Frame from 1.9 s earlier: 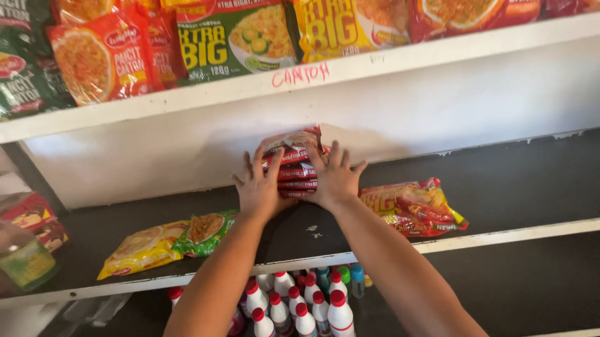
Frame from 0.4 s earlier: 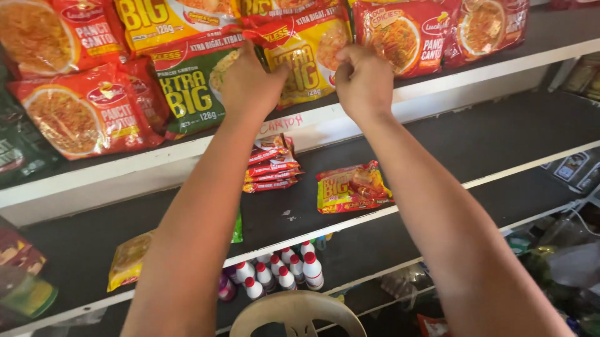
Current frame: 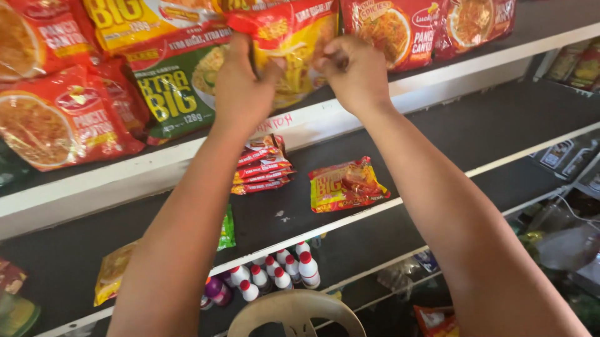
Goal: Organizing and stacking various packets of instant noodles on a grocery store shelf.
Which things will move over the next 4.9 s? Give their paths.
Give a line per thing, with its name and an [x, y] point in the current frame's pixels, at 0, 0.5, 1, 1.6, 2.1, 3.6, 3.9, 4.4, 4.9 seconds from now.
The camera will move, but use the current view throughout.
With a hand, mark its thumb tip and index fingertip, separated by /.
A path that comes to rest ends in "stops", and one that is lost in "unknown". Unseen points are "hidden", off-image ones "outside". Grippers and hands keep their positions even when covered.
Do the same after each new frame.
yellow Xtra Big noodle packet: [292, 49] [265, 50] [256, 77] [273, 109] [287, 170] [287, 203] [294, 202] [300, 197] [302, 196]
left hand: [283, 65]/[257, 47] [225, 53]/[203, 42] [203, 74]/[193, 73] [229, 111]/[222, 107] [246, 187]/[238, 178] [249, 224]/[252, 216] [261, 214]/[261, 210] [281, 217]/[280, 203] [271, 217]/[271, 211]
right hand: [325, 61]/[326, 54] [316, 67]/[345, 44] [396, 20]/[346, 56] [357, 72]/[343, 115] [332, 171]/[316, 159] [310, 187]/[319, 171] [326, 186]/[329, 170] [323, 200]/[321, 185] [330, 191]/[330, 186]

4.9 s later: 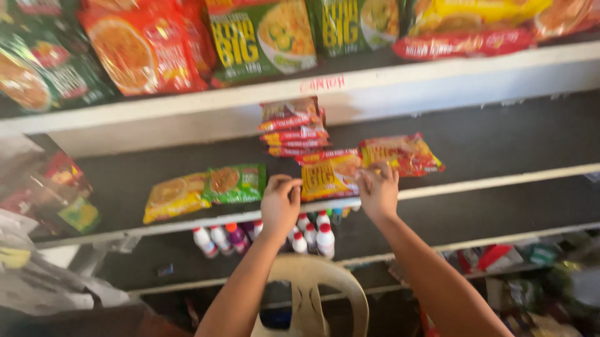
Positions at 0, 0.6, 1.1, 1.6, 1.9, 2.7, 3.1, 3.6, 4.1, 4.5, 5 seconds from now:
yellow Xtra Big noodle packet: [331, 175] [339, 195] stops
yellow Xtra Big noodle packet: outside outside outside outside outside [224, 50] [299, 180] [325, 174] [330, 172] [328, 174] [341, 195]
left hand: [298, 188]/[299, 182] [248, 35]/[242, 8] outside outside outside [182, 98]/[159, 57] [243, 183]/[250, 183] [283, 175]/[284, 177] [291, 169]/[291, 167] [302, 179]/[294, 168] [304, 126]/[305, 113]
right hand: [359, 177]/[360, 171] outside outside outside outside [293, 64]/[331, 43] [331, 186]/[338, 168] [357, 168]/[361, 158] [364, 171]/[361, 166] [361, 171]/[363, 161] [322, 121]/[322, 112]

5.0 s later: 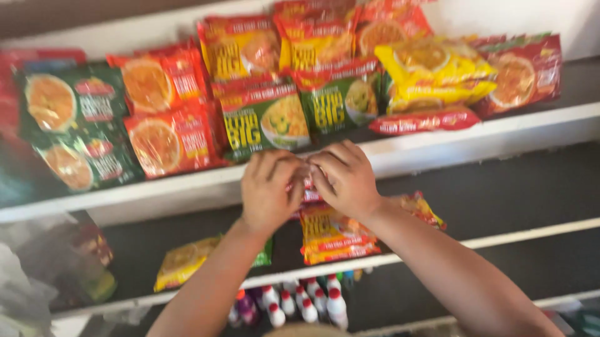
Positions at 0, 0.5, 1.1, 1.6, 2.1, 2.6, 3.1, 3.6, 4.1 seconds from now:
yellow Xtra Big noodle packet: [241, 49] [241, 49] [242, 36] [239, 32] [208, 49] [210, 130] [310, 285] [343, 262] [332, 213]
left hand: [298, 173]/[298, 162] [236, 85]/[234, 73] [239, 61]/[195, 40] [234, 53]/[202, 41] [194, 64]/[167, 50] [176, 140]/[171, 123] [261, 279]/[260, 285] [295, 261]/[300, 261] [290, 215]/[289, 209]
right hand: [314, 168]/[312, 161] [265, 99]/[267, 63] [263, 91]/[266, 59] [261, 97]/[267, 62] [273, 63]/[288, 32] [279, 128]/[281, 126] [366, 268]/[359, 272] [388, 254]/[382, 249] [372, 210]/[369, 204]

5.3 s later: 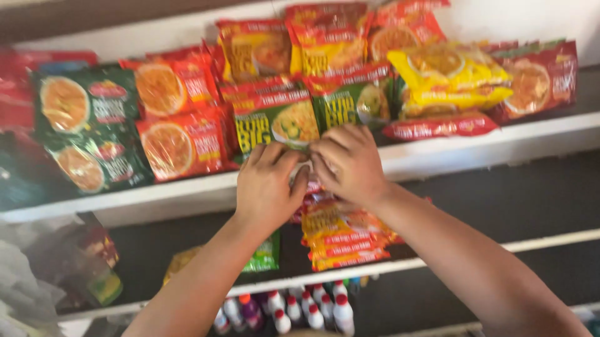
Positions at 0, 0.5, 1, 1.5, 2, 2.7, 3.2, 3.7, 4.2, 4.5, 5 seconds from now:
yellow Xtra Big noodle packet: [330, 49] [330, 49] [334, 51] [309, 34] [243, 128] [280, 286] [307, 304] [316, 227] [325, 195] [328, 196] [336, 196]
red and yellow noodle packet: [415, 212] [415, 212] [415, 212] [415, 212] [415, 212] [415, 212] [415, 212] [415, 212] [415, 212] [415, 212] [391, 199]
left hand: [304, 172]/[300, 160] [296, 84]/[289, 67] [326, 60]/[287, 44] [283, 26]/[259, 25] [204, 124]/[175, 121] [233, 276]/[235, 280] [252, 295]/[254, 290] [291, 231]/[294, 226] [303, 206]/[294, 192] [306, 212]/[299, 202] [317, 216]/[304, 199]
right hand: [313, 156]/[314, 150] [317, 101]/[322, 74] [316, 107]/[324, 77] [316, 101]/[322, 77] [304, 129]/[303, 107] [327, 250]/[321, 242] [361, 275]/[353, 281] [352, 239]/[361, 212] [350, 197]/[356, 182] [354, 191]/[354, 185] [393, 234]/[398, 202]

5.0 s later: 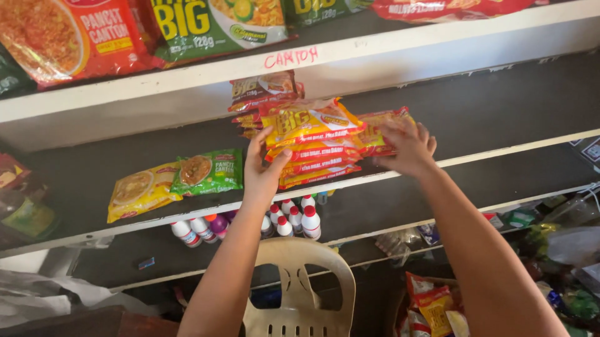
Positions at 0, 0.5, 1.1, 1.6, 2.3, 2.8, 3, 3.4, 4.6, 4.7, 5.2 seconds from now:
yellow Xtra Big noodle packet: [321, 176] [321, 176] [321, 176] [321, 176] [321, 176] [321, 176] [321, 176] [320, 201] [349, 167] [349, 162] [346, 144]
yellow Xtra Big noodle packet: [321, 166] [321, 166] [321, 166] [321, 166] [321, 166] [321, 166] [321, 166] [317, 189] [350, 151] [350, 147] [346, 130]
yellow Xtra Big noodle packet: [317, 152] [317, 152] [317, 152] [317, 152] [317, 152] [317, 152] [317, 152] [315, 173] [352, 135] [352, 131] [347, 114]
yellow Xtra Big noodle packet: [311, 124] [315, 124] [315, 124] [315, 124] [315, 124] [315, 124] [315, 124] [310, 144] [361, 119] [362, 115] [360, 103]
red and yellow noodle packet: [384, 132] [401, 129] [356, 200] [251, 221] [166, 177] [185, 179] [195, 202] stops
left hand: [289, 151]/[271, 128] [326, 179]/[305, 164] [341, 225]/[321, 195] [206, 245]/[214, 224] [133, 194]/[138, 188] [165, 181]/[135, 175] [258, 204]/[240, 185] [293, 207]/[277, 206] [330, 170]/[323, 159] [326, 164]/[317, 155] [316, 141]/[314, 141]
right hand: [373, 165]/[381, 129] [391, 150]/[398, 135] [363, 258]/[398, 215] [321, 215]/[316, 223] [245, 235]/[242, 217] [328, 219]/[331, 203] [365, 192]/[388, 161] [348, 202]/[361, 152] [373, 165]/[384, 160] [373, 161]/[383, 152] [368, 140]/[376, 129]

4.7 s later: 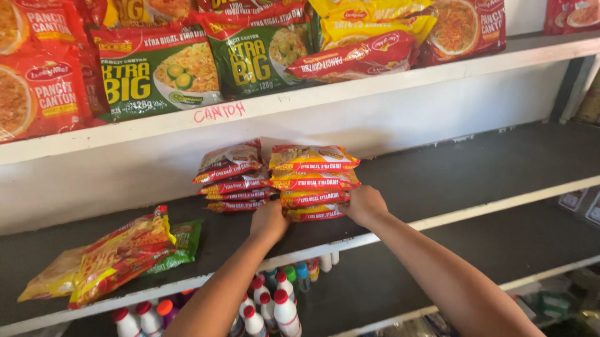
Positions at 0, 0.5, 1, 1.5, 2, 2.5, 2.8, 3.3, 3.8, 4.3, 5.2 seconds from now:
yellow Xtra Big noodle packet: [316, 213] [314, 198] [310, 192] [309, 191] [298, 180] stops
yellow Xtra Big noodle packet: [315, 198] [313, 184] [309, 180] [305, 179] [297, 169] stops
yellow Xtra Big noodle packet: [315, 182] [311, 168] [308, 166] [307, 164] [291, 152] stops
yellow Xtra Big noodle packet: [313, 159] [310, 149] [305, 147] [304, 147] [312, 86] stops
dark red Xtra Big noodle packet: outside outside outside outside outside outside outside outside outside outside [74, 122]
left hand: [291, 217]/[283, 209] [282, 195]/[282, 196] [306, 213]/[300, 207] [308, 210]/[301, 203] [309, 216]/[308, 206] [277, 191]/[272, 182] [190, 93]/[180, 76] [204, 6]/outside outside outside [4, 136]/[8, 109]
right hand: [339, 209]/[348, 200] [334, 191]/[342, 180] [328, 194]/[344, 184] [325, 197]/[320, 185] [318, 209]/[314, 199] [287, 190]/[280, 171] [213, 83]/[206, 58] [226, 30]/[229, 5] [238, 44]/[243, 35] [233, 50]/[239, 33] [121, 139]/[138, 79]

